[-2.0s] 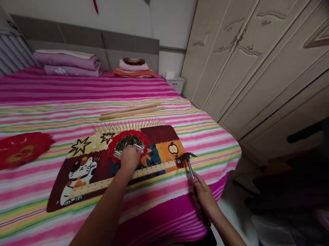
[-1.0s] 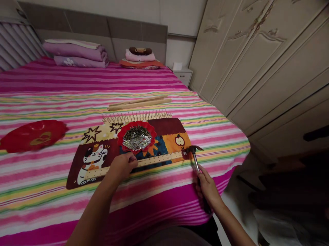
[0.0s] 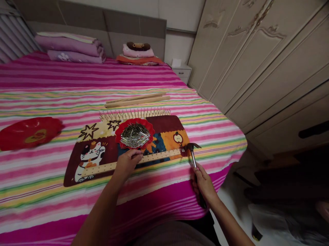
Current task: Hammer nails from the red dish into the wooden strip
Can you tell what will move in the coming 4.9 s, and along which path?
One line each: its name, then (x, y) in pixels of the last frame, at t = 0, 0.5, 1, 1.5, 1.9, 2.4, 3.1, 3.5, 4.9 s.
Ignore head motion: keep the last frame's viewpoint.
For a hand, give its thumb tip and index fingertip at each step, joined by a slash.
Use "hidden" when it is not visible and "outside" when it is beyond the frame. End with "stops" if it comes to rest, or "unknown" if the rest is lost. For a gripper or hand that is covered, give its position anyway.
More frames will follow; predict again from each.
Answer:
claw hammer with black grip: (196, 170) (197, 169) (165, 172) (169, 169) (201, 167) (198, 169) stops
small steel nail: hidden hidden hidden hidden hidden hidden hidden (138, 167) (128, 160)
left hand: (143, 155)/(142, 154) (144, 156)/(146, 158) (141, 156)/(142, 157) (142, 157)/(144, 158) (138, 152)/(140, 150) (138, 140)/(139, 143) (131, 158)/(131, 158) (135, 172)/(137, 167) (130, 164)/(130, 164)
right hand: (194, 167)/(192, 162) (196, 167)/(193, 160) (166, 173)/(159, 166) (169, 171)/(163, 162) (199, 164)/(198, 159) (196, 167)/(194, 163) (195, 167)/(192, 166) stops

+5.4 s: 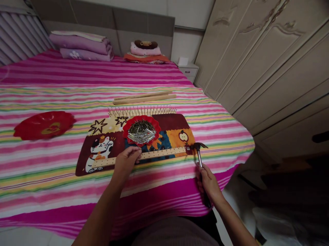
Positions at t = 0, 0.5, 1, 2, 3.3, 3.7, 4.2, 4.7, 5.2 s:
claw hammer with black grip: (202, 169) (201, 169) (181, 169) (194, 164) (201, 169) (201, 171) (201, 171) (201, 171) (174, 167)
small steel nail: hidden hidden hidden hidden (135, 131) (132, 148) (137, 152) (138, 153) (139, 154)
left hand: (143, 150)/(141, 150) (144, 151)/(143, 151) (143, 153)/(145, 153) (143, 154)/(145, 153) (138, 133)/(135, 132) (131, 149)/(132, 145) (138, 152)/(137, 153) (138, 152)/(138, 153) (138, 154)/(140, 156)
right hand: (199, 166)/(196, 164) (199, 166)/(196, 164) (182, 170)/(177, 157) (193, 162)/(194, 151) (201, 167)/(201, 160) (200, 167)/(200, 159) (200, 168)/(200, 160) (200, 167)/(200, 160) (175, 167)/(169, 156)

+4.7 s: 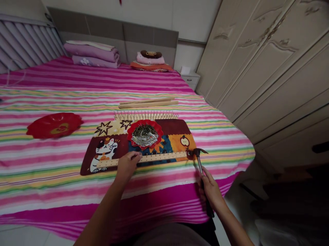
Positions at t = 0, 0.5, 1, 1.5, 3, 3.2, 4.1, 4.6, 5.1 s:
claw hammer with black grip: (202, 176) (176, 170) (163, 168) (206, 176) (202, 175) (202, 176) (202, 176) (202, 176) (186, 171)
small steel nail: hidden hidden hidden hidden (127, 149) (128, 154) (130, 156) (134, 155) (136, 157)
left hand: (141, 154)/(141, 155) (141, 156)/(143, 158) (141, 157)/(143, 159) (137, 146)/(139, 145) (128, 149)/(127, 148) (129, 157)/(128, 154) (129, 157)/(129, 155) (135, 155)/(134, 154) (135, 157)/(136, 158)
right hand: (201, 172)/(201, 166) (177, 170)/(171, 159) (163, 170)/(157, 160) (204, 171)/(204, 166) (201, 172)/(201, 167) (200, 172)/(199, 167) (199, 173)/(197, 168) (199, 173)/(197, 169) (186, 171)/(183, 160)

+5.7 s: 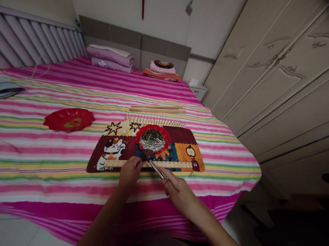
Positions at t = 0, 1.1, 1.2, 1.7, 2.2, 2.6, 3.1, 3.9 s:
claw hammer with black grip: (163, 178) (210, 188) (210, 189) (210, 189) (210, 189) (210, 189) (208, 185) (160, 176)
small steel nail: hidden (146, 142) (145, 145) (135, 156) (138, 158) (138, 157) (139, 158) (139, 162)
left hand: (142, 161)/(143, 164) (147, 143)/(144, 146) (147, 145)/(144, 147) (133, 157)/(134, 155) (140, 158)/(138, 157) (139, 157)/(137, 156) (139, 158)/(139, 157) (139, 161)/(139, 163)
right hand: (164, 179)/(157, 167) (210, 184)/(210, 177) (209, 184)/(210, 178) (208, 184)/(210, 178) (209, 184)/(209, 177) (209, 185)/(209, 178) (206, 182)/(207, 173) (161, 176)/(154, 165)

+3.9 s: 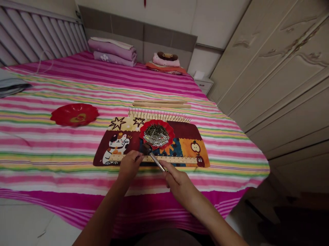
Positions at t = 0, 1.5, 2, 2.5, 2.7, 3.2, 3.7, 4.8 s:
claw hammer with black grip: (164, 171) (224, 183) (223, 183) stops
small steel nail: hidden hidden hidden hidden hidden (156, 135) (150, 147) (152, 154)
left hand: (143, 155)/(143, 158) (155, 142)/(155, 141) (155, 140)/(155, 142) (155, 140)/(155, 141) (157, 141)/(156, 144) (158, 135)/(155, 134) (149, 150)/(148, 144) (153, 154)/(152, 154)
right hand: (165, 172)/(158, 160) (223, 179)/(223, 173) (222, 179)/(222, 174) stops

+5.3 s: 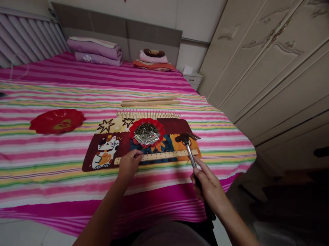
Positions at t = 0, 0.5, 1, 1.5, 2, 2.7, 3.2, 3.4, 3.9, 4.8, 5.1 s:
claw hammer with black grip: (196, 169) (161, 168) (182, 182) (190, 195) (189, 194) (189, 194) (189, 194) (189, 195) (161, 170) (192, 194) (191, 194)
left hand: (143, 155)/(143, 155) (142, 155)/(143, 156) (141, 156)/(142, 154) (143, 142)/(143, 144) (143, 139)/(143, 141) (134, 154)/(133, 153) (137, 154)/(136, 154) (137, 155)/(137, 156) (138, 156)/(138, 157) (139, 142)/(140, 142) (141, 141)/(142, 142)
right hand: (195, 167)/(192, 156) (162, 171)/(156, 158) (182, 182)/(176, 170) (190, 195)/(186, 184) (189, 195)/(185, 183) (188, 195)/(185, 183) (188, 195)/(185, 184) (188, 196)/(184, 185) (161, 173)/(155, 158) (191, 195)/(186, 184) (190, 195)/(186, 183)

